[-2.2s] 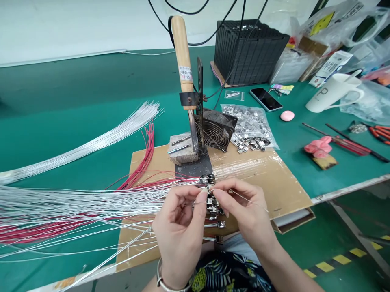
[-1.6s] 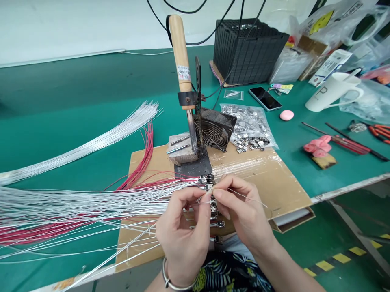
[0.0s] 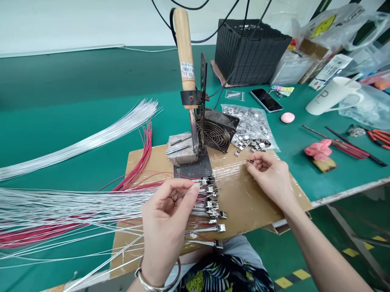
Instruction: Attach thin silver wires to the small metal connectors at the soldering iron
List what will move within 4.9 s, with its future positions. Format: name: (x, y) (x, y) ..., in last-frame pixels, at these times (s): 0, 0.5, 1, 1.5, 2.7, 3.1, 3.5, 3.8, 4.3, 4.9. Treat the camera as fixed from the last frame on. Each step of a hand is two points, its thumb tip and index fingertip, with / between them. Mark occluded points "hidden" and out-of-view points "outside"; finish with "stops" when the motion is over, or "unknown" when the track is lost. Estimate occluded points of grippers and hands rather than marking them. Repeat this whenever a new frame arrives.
thin silver solder wire: (268, 169) (249, 187) (243, 186) (240, 186) (239, 189) (230, 181) (230, 174) stops
small metal connector: (249, 161) (214, 178) (207, 178) (206, 183) (204, 171) (199, 163) (198, 158) stops
pair of thin silver-white wires: (134, 206) (137, 203) (139, 200) (141, 198) (140, 190) (141, 182) (139, 178) stops
left hand: (197, 187)/(196, 188) (200, 184)/(199, 186) (202, 185)/(200, 186) (204, 185)/(205, 188) (202, 171)/(199, 174) (199, 165)/(196, 167) (197, 160)/(194, 163) (197, 160)/(195, 160) stops
right hand: (248, 164)/(248, 162) (220, 181)/(216, 178) (211, 179)/(207, 178) (210, 179)/(205, 180) (225, 175)/(226, 185) (210, 171)/(213, 178) (209, 167)/(211, 173) (208, 165)/(212, 171) stops

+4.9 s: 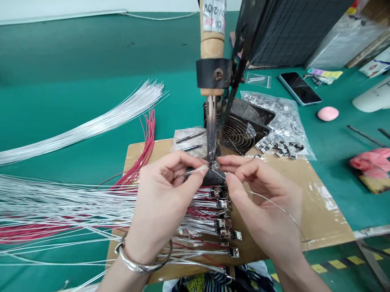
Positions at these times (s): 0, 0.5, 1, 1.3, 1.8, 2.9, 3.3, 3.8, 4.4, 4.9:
thin silver solder wire: (263, 197) (263, 197) (261, 198) (259, 198) (257, 199) (257, 203) (272, 177) (277, 228) (281, 237) (273, 223)
small metal connector: (214, 165) (215, 166) (215, 168) (215, 168) (215, 169) (214, 170) (214, 181) (233, 219) (228, 220) (226, 219)
pair of thin silver-white wires: (129, 195) (129, 195) (128, 196) (128, 196) (128, 197) (128, 199) (126, 205) (134, 236) (120, 245) (127, 237)
left hand: (208, 168)/(209, 170) (209, 169)/(210, 171) (209, 172)/(210, 173) (208, 171)/(210, 173) (208, 173)/(210, 174) (209, 176)/(210, 176) (207, 184)/(209, 188) (211, 237)/(226, 233) (209, 233)/(214, 242) (220, 224)/(214, 234)
right hand: (229, 177)/(234, 190) (227, 178)/(230, 189) (226, 177)/(229, 188) (224, 177)/(227, 187) (224, 177)/(226, 186) (223, 177)/(224, 184) (278, 166)/(250, 171) (232, 201)/(236, 237) (233, 217)/(237, 231) (228, 216)/(233, 230)

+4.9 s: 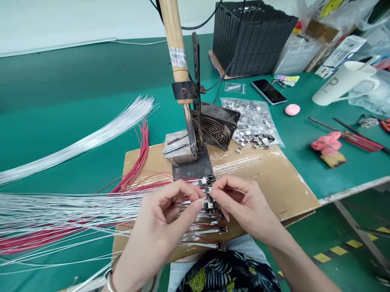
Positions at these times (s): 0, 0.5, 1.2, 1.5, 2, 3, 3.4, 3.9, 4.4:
thin silver solder wire: (243, 191) (241, 189) (241, 185) (235, 182) (231, 174) (234, 174) (233, 174) stops
small metal connector: (208, 195) (207, 191) (203, 172) (200, 164) (196, 158) stops
pair of thin silver-white wires: (131, 211) (133, 206) (133, 194) (134, 188) (131, 182) (127, 183) (127, 184) stops
left hand: (204, 198)/(200, 207) (203, 194)/(199, 204) (199, 172)/(193, 179) (199, 165)/(193, 171) (195, 159)/(188, 164) stops
right hand: (209, 191)/(215, 203) (207, 187)/(213, 198) (225, 171)/(228, 183) (213, 171)/(216, 179) (209, 166)/(212, 171) (209, 165)/(210, 170) stops

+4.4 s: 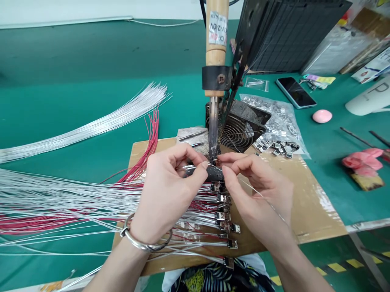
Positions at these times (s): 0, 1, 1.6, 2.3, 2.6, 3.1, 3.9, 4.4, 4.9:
thin silver solder wire: (256, 191) (267, 189) (252, 213) (254, 213) (254, 213) (255, 213) (260, 210) (257, 208) (268, 207)
small metal connector: (215, 161) (214, 170) (217, 203) (220, 201) (221, 202) (220, 200) (223, 198) (221, 194) (222, 183)
pair of thin silver-white wires: (133, 188) (134, 191) (130, 211) (131, 206) (130, 208) (89, 214) (140, 207) (141, 204) (144, 198)
thin red wire: hidden hidden hidden (147, 155) (124, 152) (87, 188) (113, 179) (120, 176) (127, 171)
left hand: (211, 163)/(206, 170) (211, 171)/(206, 177) (213, 205)/(210, 216) (147, 150)/(143, 156) (134, 145)/(130, 149) (173, 197)/(171, 202) (209, 203)/(211, 210) (208, 200)/(213, 205) (208, 186)/(211, 191)
right hand: (227, 171)/(229, 180) (244, 164)/(241, 170) (220, 200)/(224, 212) (223, 200)/(227, 213) (223, 201)/(227, 214) (222, 200)/(227, 211) (226, 196)/(229, 210) (227, 192)/(225, 205) (248, 186)/(246, 197)

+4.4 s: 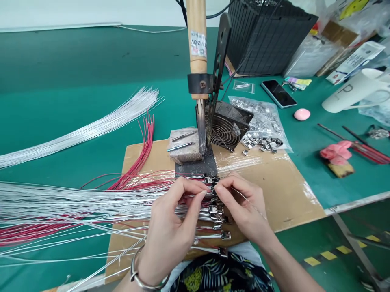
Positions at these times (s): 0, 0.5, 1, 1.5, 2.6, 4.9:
thin silver solder wire: (245, 197) (253, 195) (244, 188) (244, 184) (245, 186) hidden
small metal connector: (213, 188) (213, 178) (207, 167) (205, 161) (205, 160) hidden
pair of thin silver-white wires: (137, 201) (140, 195) (138, 188) (135, 186) (133, 186) hidden
thin red wire: (116, 174) (122, 170) (124, 166) (124, 165) (122, 166) hidden
left hand: (201, 193)/(205, 197) (200, 180)/(203, 185) (197, 169)/(199, 171) (194, 163)/(198, 165) (193, 163)/(198, 166) (122, 133)/(116, 126)
right hand: (218, 186)/(217, 198) (237, 178)/(235, 188) (222, 176)/(227, 185) (221, 170)/(225, 179) (220, 171)/(224, 178) unknown

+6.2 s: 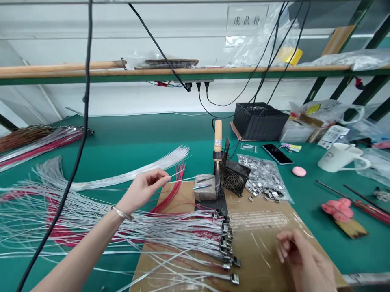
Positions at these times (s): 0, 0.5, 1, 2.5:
thin silver solder wire: (300, 251) (263, 260) (254, 251) (259, 251)
pair of thin silver-white wires: (122, 192) (140, 221) (149, 234) (151, 219)
left hand: (173, 178)/(169, 184) (193, 225)/(191, 232) (208, 233)/(203, 251) (201, 218)/(205, 220)
right hand: (293, 232)/(278, 240) (232, 236)/(238, 257) (221, 237)/(226, 248) (231, 236)/(234, 248)

